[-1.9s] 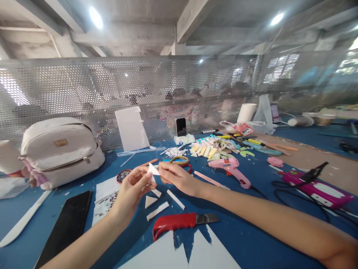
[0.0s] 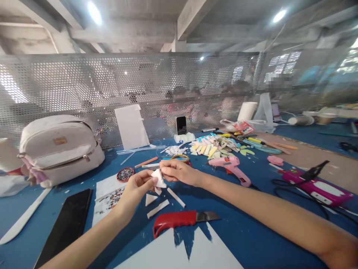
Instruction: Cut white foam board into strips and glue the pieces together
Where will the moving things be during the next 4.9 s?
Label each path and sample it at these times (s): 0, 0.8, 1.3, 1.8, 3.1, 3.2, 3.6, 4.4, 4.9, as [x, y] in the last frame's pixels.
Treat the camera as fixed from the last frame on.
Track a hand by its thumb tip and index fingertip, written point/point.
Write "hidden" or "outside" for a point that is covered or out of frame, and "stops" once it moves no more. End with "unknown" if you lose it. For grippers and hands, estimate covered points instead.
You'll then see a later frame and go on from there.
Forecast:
small white notched foam piece: [158, 179] [140, 164] [142, 166] [144, 168] [139, 194] [134, 207] [150, 210] [151, 206] [151, 206]
red utility knife: [183, 220] [183, 220] [183, 220] [183, 220] [180, 212] [177, 207] [171, 173] [190, 201] [191, 208]
thin white foam strip: [176, 197] [176, 197] [176, 197] [176, 197] [173, 190] [171, 189] [172, 187] [174, 182] [174, 182]
wide white foam strip: [158, 208] [158, 208] [158, 208] [158, 208] [158, 208] [156, 205] [154, 181] stops
left hand: [161, 176]/[160, 180] [143, 163]/[143, 165] [145, 165]/[144, 167] [147, 167]/[146, 169] [142, 202]/[142, 183] [136, 214]/[139, 192] [146, 217]/[152, 198] [142, 210]/[152, 209] [144, 213]/[156, 209]
right hand: [159, 167]/[168, 176] [162, 159]/[162, 155] [165, 194]/[164, 196] [174, 200]/[174, 202] [181, 219]/[180, 210] [178, 213]/[177, 205] [173, 179]/[171, 172] [173, 202]/[166, 196] [176, 208]/[167, 203]

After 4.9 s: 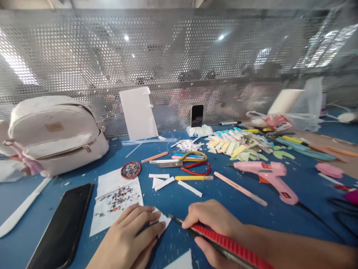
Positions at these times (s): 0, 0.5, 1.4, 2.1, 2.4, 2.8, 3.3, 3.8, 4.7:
red utility knife: [224, 244] [222, 243] [216, 245] [194, 244] [204, 250] [206, 251] [206, 253] [203, 252] [215, 245]
left hand: [152, 232]/[168, 227] [151, 232]/[168, 226] [156, 236]/[168, 225] [156, 232]/[168, 224] [156, 231]/[168, 225] [157, 231]/[168, 225] [155, 231]/[168, 225] [156, 230]/[168, 225] [164, 232]/[165, 211]
right hand: [199, 237]/[186, 228] [200, 235]/[186, 231] [198, 235]/[186, 237] [188, 244]/[190, 246] [187, 236]/[192, 246] [189, 236]/[194, 248] [193, 237]/[196, 248] [190, 237]/[195, 248] [198, 237]/[190, 242]

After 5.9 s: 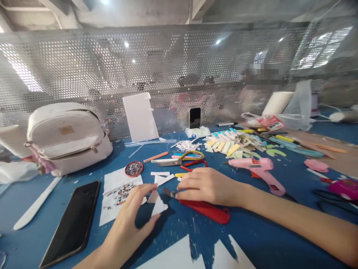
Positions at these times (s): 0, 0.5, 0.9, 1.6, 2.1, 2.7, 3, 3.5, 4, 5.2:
small white notched foam piece: [157, 203] [156, 206] [157, 205] [157, 216] [161, 224] [161, 220] [157, 209] [157, 208] [157, 211] [155, 208]
left hand: [154, 208]/[157, 187] [154, 210]/[154, 190] [159, 216]/[156, 188] [154, 233]/[155, 179] [158, 245]/[160, 185] [158, 238]/[160, 185] [156, 221]/[156, 184] [152, 214]/[157, 185] [153, 218]/[159, 187] [152, 214]/[157, 185]
right hand: [186, 196]/[177, 198] [163, 209]/[165, 211] [164, 203]/[164, 205] [165, 206]/[163, 204] [162, 215]/[162, 214] [183, 133]/[181, 134] [176, 152]/[175, 153] [165, 209]/[166, 205] [167, 208]/[168, 208] unknown

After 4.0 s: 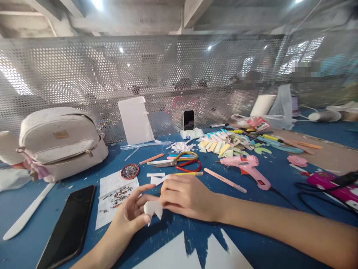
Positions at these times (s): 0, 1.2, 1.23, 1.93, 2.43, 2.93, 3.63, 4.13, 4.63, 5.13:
left hand: [149, 215]/[154, 186] [148, 212]/[153, 185] [148, 212]/[153, 184] [153, 217]/[151, 184] [153, 226]/[153, 186] [156, 230]/[155, 188] [157, 226]/[156, 190] [159, 227]/[156, 192] [151, 212]/[149, 183] [154, 213]/[147, 184]

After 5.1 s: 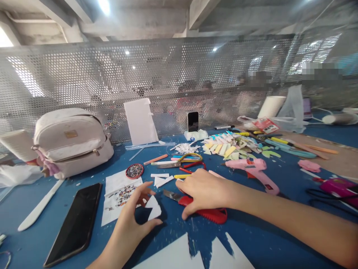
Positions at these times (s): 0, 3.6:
small white notched foam piece: [153, 208] [161, 207]
red utility knife: [199, 208] [240, 232]
right hand: [181, 215]/[186, 193] [214, 231]/[205, 223]

